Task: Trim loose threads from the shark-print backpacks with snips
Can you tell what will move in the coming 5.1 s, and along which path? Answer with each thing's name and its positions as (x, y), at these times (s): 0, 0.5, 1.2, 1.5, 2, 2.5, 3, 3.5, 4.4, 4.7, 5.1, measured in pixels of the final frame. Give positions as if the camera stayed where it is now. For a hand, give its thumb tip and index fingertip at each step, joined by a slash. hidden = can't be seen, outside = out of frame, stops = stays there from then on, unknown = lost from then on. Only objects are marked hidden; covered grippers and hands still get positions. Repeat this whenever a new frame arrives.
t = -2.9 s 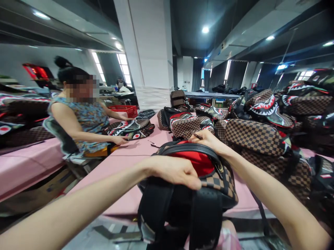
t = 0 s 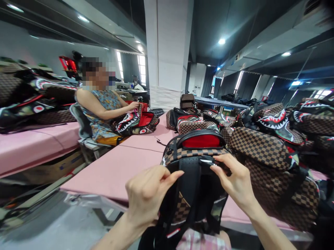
checkered shark-print backpack: (194, 184) (200, 185) (202, 185) (202, 186) (201, 184) (193, 233) (191, 220) (189, 216) stops
small black thread snips: (210, 162) (211, 159) (212, 160) (212, 160) (251, 195) (215, 184) (212, 213) (212, 213) (220, 224) (220, 226) (210, 230)
left hand: (183, 171)/(174, 176) (196, 158)/(196, 157) (199, 155)/(198, 158) (202, 154)/(199, 160) (190, 194)/(196, 184) (193, 174)/(197, 180) (181, 198)/(190, 204) (188, 207)/(187, 202) (203, 237)/(201, 239) (199, 232)/(199, 238) (198, 232)/(199, 238)
right hand: (214, 165)/(213, 160) (215, 162)/(212, 159) (213, 161)/(211, 159) (214, 159)/(211, 158) (234, 191)/(228, 184) (209, 184)/(212, 189) (206, 210)/(208, 218) (206, 211)/(208, 219) (210, 226)/(211, 233) (215, 227)/(217, 220) (213, 233)/(212, 228)

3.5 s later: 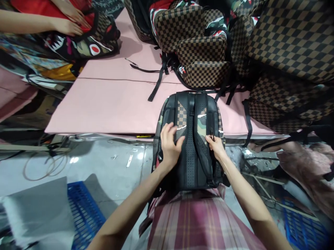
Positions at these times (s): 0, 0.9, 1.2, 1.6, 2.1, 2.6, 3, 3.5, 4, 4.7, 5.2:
checkered shark-print backpack: (189, 141) (191, 140) (192, 140) (191, 141) (191, 141) (191, 142) (192, 143) (191, 143) (191, 142) (192, 129) (192, 128)
small black thread snips: (212, 136) (219, 143) (219, 144) (209, 149) (208, 149) (215, 148) (219, 148) (215, 147) (232, 104) (236, 104) (217, 94)
left hand: (186, 136)/(184, 132) (202, 152)/(201, 153) (199, 150)/(199, 153) (198, 150)/(199, 154) (199, 151)/(200, 154) (203, 166)/(201, 172) (139, 162)/(139, 152) (173, 156)/(175, 160) (181, 82)/(183, 82) (208, 92)/(209, 94) (209, 89)/(207, 93)
right hand: (206, 136)/(207, 140) (209, 145)/(210, 149) (214, 146)/(216, 140) (212, 151)/(211, 147) (212, 151)/(211, 149) (208, 149)/(214, 154) (211, 149)/(217, 153) (209, 150)/(211, 151) (225, 103)/(223, 109) (230, 104)/(227, 107) (215, 95)/(219, 94)

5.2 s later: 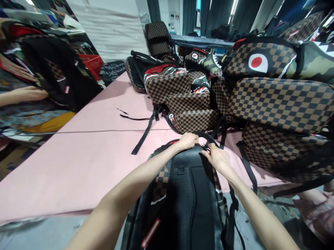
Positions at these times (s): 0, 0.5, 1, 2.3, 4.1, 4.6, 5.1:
checkered shark-print backpack: (180, 198) (180, 197) (178, 197) (185, 238) (176, 238) stops
small black thread snips: (206, 148) (205, 146) (205, 145) (257, 209) (231, 207) (234, 199) (237, 198)
left hand: (198, 140)/(196, 143) (197, 139)/(197, 141) (196, 136)/(198, 136) (209, 145)/(206, 142) (217, 195)/(213, 196) stops
right hand: (205, 150)/(209, 147) (204, 144)/(206, 148) (204, 144)/(207, 148) (248, 216)/(240, 215) (224, 204)/(224, 200) (224, 203)/(225, 210) (225, 205)/(227, 209)

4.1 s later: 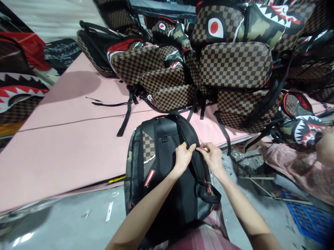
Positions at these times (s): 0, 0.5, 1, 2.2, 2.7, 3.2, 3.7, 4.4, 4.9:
checkered shark-print backpack: (167, 174) (168, 173) (168, 173) (158, 159) (161, 153) (161, 152) (160, 153) (156, 156) (159, 174)
small black thread snips: (204, 148) (206, 142) (207, 141) (153, 105) (164, 111) (156, 115) (156, 115) (147, 114) (140, 113)
left hand: (194, 144)/(193, 147) (194, 145)/(193, 146) (194, 145)/(193, 146) (127, 124)/(128, 114) (146, 116)/(151, 118) (147, 116)/(148, 118) (148, 117)/(148, 118) (136, 115)/(137, 119) (103, 161)/(111, 163)
right hand: (199, 146)/(200, 146) (199, 146)/(201, 151) (199, 146)/(202, 150) (148, 102)/(149, 105) (161, 113)/(164, 110) (155, 116)/(156, 116) (155, 116)/(156, 116) (142, 107)/(139, 108) (133, 117)/(141, 120)

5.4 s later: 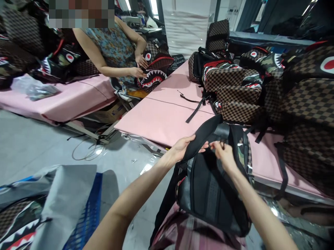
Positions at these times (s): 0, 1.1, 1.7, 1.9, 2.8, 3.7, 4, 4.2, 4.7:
checkered shark-print backpack: (215, 177) (216, 176) (213, 174) (213, 174) (214, 177) (228, 195) (233, 198) (231, 197) (230, 197)
small black thread snips: (222, 145) (204, 160) (190, 154) (186, 152) (202, 155) (235, 201) (257, 218) (245, 228) (251, 230)
left hand: (195, 136)/(205, 139) (206, 192)/(209, 186) (182, 152)/(181, 156) (183, 153)/(181, 155) (189, 161)/(187, 158) (223, 239)/(227, 237) (228, 249)/(234, 242) outside/(236, 243) outside
right hand: (216, 140)/(212, 145) (203, 161)/(204, 157) (194, 156)/(194, 154) (189, 153)/(191, 154) (197, 157)/(196, 152) (226, 197)/(222, 193) (236, 213)/(237, 216) (232, 222)/(237, 235) (236, 220)/(237, 233)

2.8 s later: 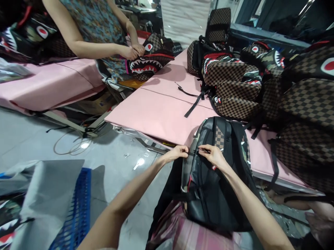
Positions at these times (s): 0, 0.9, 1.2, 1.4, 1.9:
checkered shark-print backpack: (217, 172) (234, 190) (239, 193) (237, 192) (235, 192)
small black thread snips: (204, 151) (241, 196) (262, 211) (250, 220) (256, 222)
left hand: (192, 156)/(188, 154) (231, 233)/(234, 230) (236, 241)/(242, 235) (238, 244)/(243, 236) outside/(234, 247)
right hand: (200, 153)/(198, 148) (233, 192)/(228, 188) (242, 207)/(243, 210) (238, 215)/(242, 227) (241, 214)/(241, 225)

